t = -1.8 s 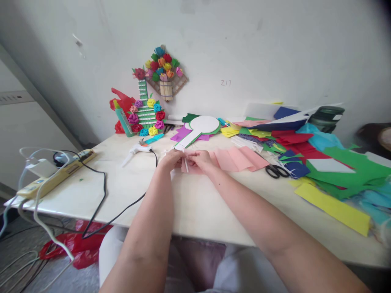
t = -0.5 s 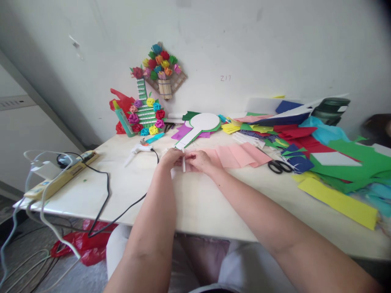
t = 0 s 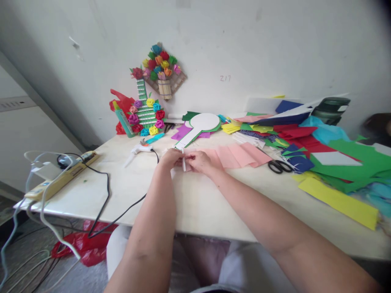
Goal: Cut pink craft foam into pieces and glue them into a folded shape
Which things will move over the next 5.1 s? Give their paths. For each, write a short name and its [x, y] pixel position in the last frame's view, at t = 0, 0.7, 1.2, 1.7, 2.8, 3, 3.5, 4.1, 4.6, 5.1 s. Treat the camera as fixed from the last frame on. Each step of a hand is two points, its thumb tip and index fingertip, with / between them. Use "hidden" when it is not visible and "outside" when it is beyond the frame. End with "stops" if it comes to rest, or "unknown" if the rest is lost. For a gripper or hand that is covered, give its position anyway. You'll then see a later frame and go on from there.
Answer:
thin white stick: [184, 161] [182, 153] [183, 152] [183, 151] [183, 150] [183, 152] [183, 152] [185, 160] [185, 159] [182, 149]
left hand: [186, 157]/[185, 156] [184, 158]/[183, 156] [183, 157]/[182, 155] [184, 156]/[184, 154] [183, 155]/[183, 153] [184, 153]/[183, 152] [184, 155]/[183, 154] [185, 155]/[184, 153] [186, 154]/[187, 152] [184, 151]/[183, 147]
right hand: [188, 160]/[185, 159] [185, 165]/[183, 163] [184, 166]/[180, 165] [185, 166]/[180, 164] [184, 165]/[182, 165] [186, 164]/[183, 166] [188, 166]/[184, 165] [193, 156]/[197, 150] [193, 156]/[198, 150] [192, 154]/[196, 146]

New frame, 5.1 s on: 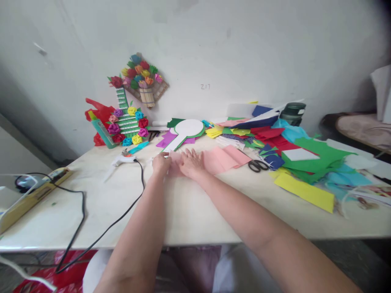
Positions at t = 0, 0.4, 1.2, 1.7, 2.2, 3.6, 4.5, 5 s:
pink craft sheet strip: [211, 161] [210, 161] [206, 164] [210, 163] [210, 162] [198, 162] [193, 179] [194, 180]
thin white stick: [167, 157] [171, 156] [173, 150] [178, 151] [179, 150] [182, 145] [195, 150] [194, 155]
left hand: [169, 159]/[168, 155] [172, 157]/[171, 153] [174, 155]/[171, 151] [179, 155]/[178, 151] [179, 154]/[178, 149] [182, 149]/[178, 145] [193, 154]/[192, 153] [196, 156]/[193, 155]
right hand: [178, 161]/[181, 153] [186, 156]/[188, 153] [227, 148]/[228, 144] [228, 155]/[237, 146] [229, 155]/[238, 146] [208, 163]/[212, 159] [195, 153]/[194, 145] [197, 155]/[197, 153]

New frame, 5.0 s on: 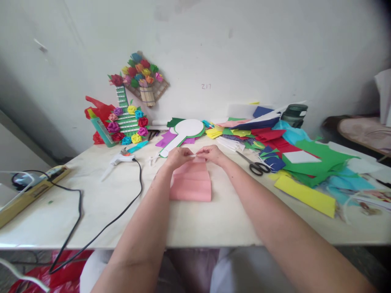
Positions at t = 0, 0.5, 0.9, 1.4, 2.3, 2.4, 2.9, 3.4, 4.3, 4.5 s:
left hand: [195, 157]/[192, 156] [186, 151]/[187, 150] [188, 154]/[188, 155] [187, 153]/[187, 151] [179, 146]/[181, 151] [178, 147]/[181, 150] [179, 148]/[181, 151] [181, 148]/[185, 149] [187, 154]/[188, 152] [188, 155]/[189, 152]

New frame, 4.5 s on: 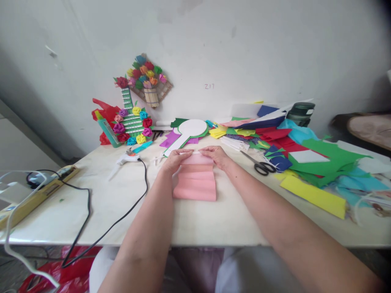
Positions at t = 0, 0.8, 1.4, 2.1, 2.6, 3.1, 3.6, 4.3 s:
right hand: [201, 153]/[200, 150] [201, 153]/[200, 150] [202, 152]/[201, 149] [204, 149]/[204, 150] [204, 152]/[202, 151] [202, 150]/[204, 154] [201, 154]/[204, 157] [200, 155]/[201, 158]

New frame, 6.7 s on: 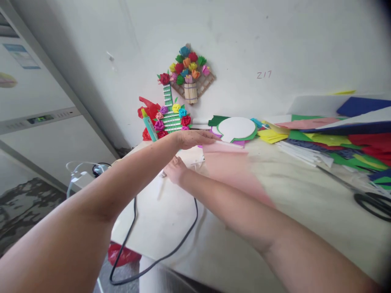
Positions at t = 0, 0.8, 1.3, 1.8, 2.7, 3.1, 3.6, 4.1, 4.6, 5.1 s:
pink craft sheet strip: [232, 173] [240, 188] [244, 189] [244, 191] [244, 193] [243, 185] [246, 182] [251, 180] [251, 184] [250, 184]
thin white stick: [225, 144] [229, 140] [249, 152] [244, 149] [238, 145] [240, 144] [245, 149] [253, 153] [255, 162] [252, 161]
white hot glue gun: hidden [263, 167] [313, 133] [292, 147] [316, 130] [306, 144] [285, 147] [295, 151] [292, 147] [287, 149]
left hand: [213, 142]/[217, 137] [221, 143]/[224, 138] [238, 156]/[240, 151] unknown

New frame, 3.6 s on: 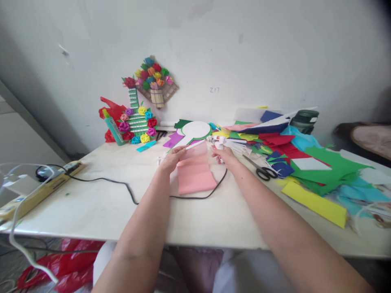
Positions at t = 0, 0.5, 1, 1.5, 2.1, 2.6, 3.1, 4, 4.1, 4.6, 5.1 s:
thin white stick: [194, 145] [198, 147] [201, 154] [199, 154] [198, 152] [198, 150] [195, 149] stops
white hot glue gun: [218, 142] [226, 145] [220, 142] [217, 143] [216, 141] [217, 142] [223, 139] [212, 147] [212, 147] [213, 146] [218, 146]
left hand: [187, 150]/[190, 147] [190, 151]/[193, 148] [193, 157]/[198, 154] [192, 156]/[195, 152] [192, 155]/[195, 153] [190, 152]/[192, 152] [188, 151]/[189, 153] [187, 150]/[190, 151] [187, 151]/[190, 151] [187, 150]/[189, 151] [185, 150]/[187, 151]
right hand: [211, 149]/[212, 147] [222, 153]/[225, 152] [210, 152]/[211, 146] [208, 154]/[209, 146] [208, 152]/[210, 150] [208, 150]/[210, 149] [214, 147]/[216, 152] [207, 154]/[209, 157] [207, 154]/[209, 157] [207, 154]/[211, 157] [211, 151]/[218, 159]

